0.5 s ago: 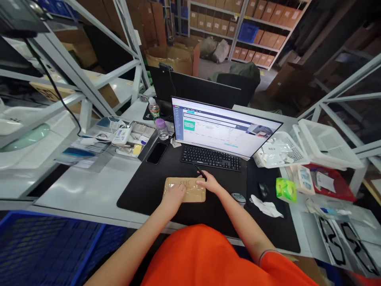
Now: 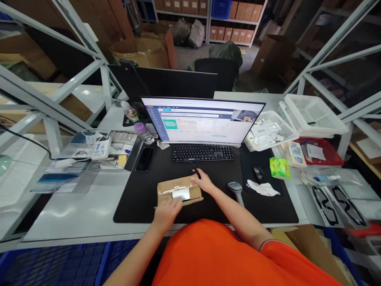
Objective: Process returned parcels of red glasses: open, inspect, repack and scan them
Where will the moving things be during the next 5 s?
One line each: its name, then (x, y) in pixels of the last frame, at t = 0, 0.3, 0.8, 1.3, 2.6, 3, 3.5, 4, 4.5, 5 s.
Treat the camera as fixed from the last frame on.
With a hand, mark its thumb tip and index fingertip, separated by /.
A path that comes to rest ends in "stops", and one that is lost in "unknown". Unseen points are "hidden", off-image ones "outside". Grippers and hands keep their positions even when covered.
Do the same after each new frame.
small brown cardboard shipping box: (179, 192) (180, 197) (181, 198) (185, 210) (157, 200) (157, 201) (156, 199) (154, 201) (155, 201) (151, 204)
thin black box cutter: (196, 170) (196, 171) (207, 183) (209, 195) (182, 210) (180, 214) (185, 212) (240, 159) (237, 156) (239, 162)
silver product box with glasses graphic: (181, 194) (181, 196) (183, 197) (186, 212) (159, 194) (155, 199) stops
left hand: (177, 205)/(179, 205) (179, 218)/(186, 206) (180, 188)/(182, 175) (179, 201)/(181, 192) (154, 197)/(124, 199) (149, 202)/(123, 203) (145, 205)/(141, 198) (149, 211)/(126, 208) (144, 207)/(146, 199) (147, 205)/(143, 196)
right hand: (190, 180)/(192, 171) (191, 179)/(192, 171) (211, 187)/(206, 182) (218, 192)/(209, 190) (187, 215)/(187, 220) (186, 219)/(188, 221) (191, 216)/(187, 211) (239, 165)/(241, 165) (237, 159)/(236, 155) (160, 222)/(150, 214)

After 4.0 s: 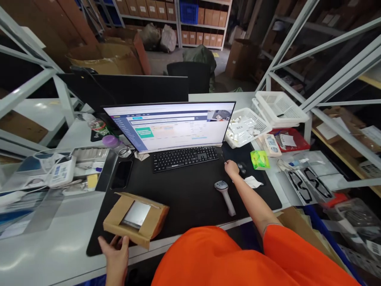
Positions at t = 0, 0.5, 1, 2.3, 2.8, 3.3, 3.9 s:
small brown cardboard shipping box: (136, 219) (136, 220) (130, 225) (139, 215) (139, 215) (151, 222) (157, 205)
left hand: (130, 233)/(101, 236) (123, 230)/(124, 220) (126, 227)/(121, 217) (105, 212)/(114, 210) (99, 228)/(110, 213) (136, 238)/(126, 211) (154, 219)/(144, 195)
right hand: (222, 164)/(224, 163) (219, 158)/(218, 155) (141, 243)/(129, 237) (159, 225)/(149, 197) (160, 227)/(152, 194) unknown

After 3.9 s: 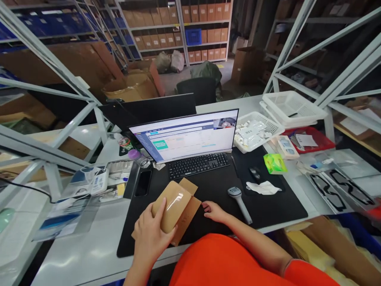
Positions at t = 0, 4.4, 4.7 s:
small brown cardboard shipping box: (174, 210) hidden (70, 267)
right hand: (202, 218)/(200, 207) (214, 207)/(211, 197) (212, 197)/(210, 197)

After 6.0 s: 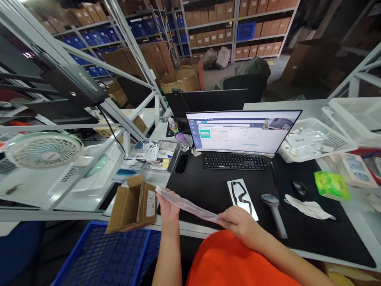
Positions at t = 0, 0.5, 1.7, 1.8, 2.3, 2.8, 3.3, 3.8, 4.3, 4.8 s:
gray handheld barcode scanner: (273, 210) (273, 210) (273, 205) (276, 208) (296, 211) stops
silver product box with glasses graphic: (242, 199) (239, 198) (216, 194) (218, 195) (223, 198) (222, 206) (217, 212) (216, 212) (215, 212) (220, 211)
long translucent plastic sleeve with label: (189, 206) hidden (181, 197) stops
right hand: (221, 221)/(216, 217) (237, 210)/(241, 190) (278, 222)/(278, 213) (285, 224)/(283, 215) (282, 218)/(284, 210) (234, 216)/(235, 217) (230, 211)/(233, 212) (229, 205)/(232, 212) (232, 210)/(235, 213) (259, 201)/(261, 205)

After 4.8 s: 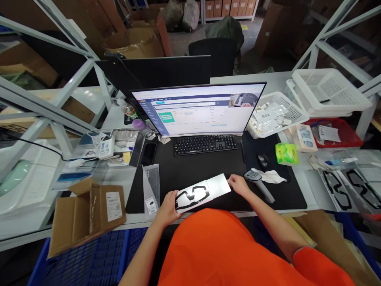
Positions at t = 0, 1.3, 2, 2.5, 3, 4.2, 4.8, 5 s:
silver product box with glasses graphic: (192, 197) (163, 180) (156, 176) stops
silver inner box tray: (219, 185) (213, 174) (217, 194) (216, 191) (218, 190) (213, 195) (201, 179) (193, 183)
black glasses case: hidden hidden (204, 173) (204, 173) (204, 173) (210, 172) (217, 165) (211, 169)
white paper inserts: hidden hidden (222, 173) (222, 173) (219, 171) (213, 194) (203, 178) (200, 181)
left hand: (180, 210)/(179, 191) (168, 187)/(145, 173) (163, 180)/(140, 181) (161, 183)/(134, 182) (194, 205)/(201, 194) (197, 205)/(200, 208) (191, 190)/(195, 188) (202, 191)/(196, 176)
right hand: (228, 180)/(229, 184) (225, 180)/(222, 164) (225, 205)/(219, 199) (219, 204)/(218, 204) (226, 177)/(214, 171) (221, 178)/(217, 165) (221, 174)/(227, 160) (215, 179)/(221, 164)

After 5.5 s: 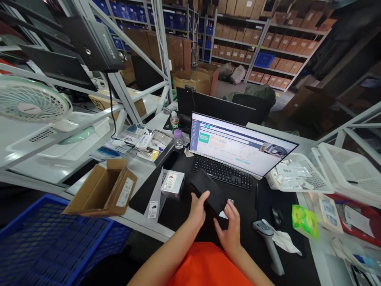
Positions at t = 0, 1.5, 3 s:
black glasses case: (208, 191) (226, 219) (200, 216)
left hand: (208, 191)/(201, 184) (229, 238)/(226, 206) (203, 234)/(200, 230)
right hand: (219, 216)/(225, 203) (227, 186)/(228, 198) (240, 209)/(234, 203)

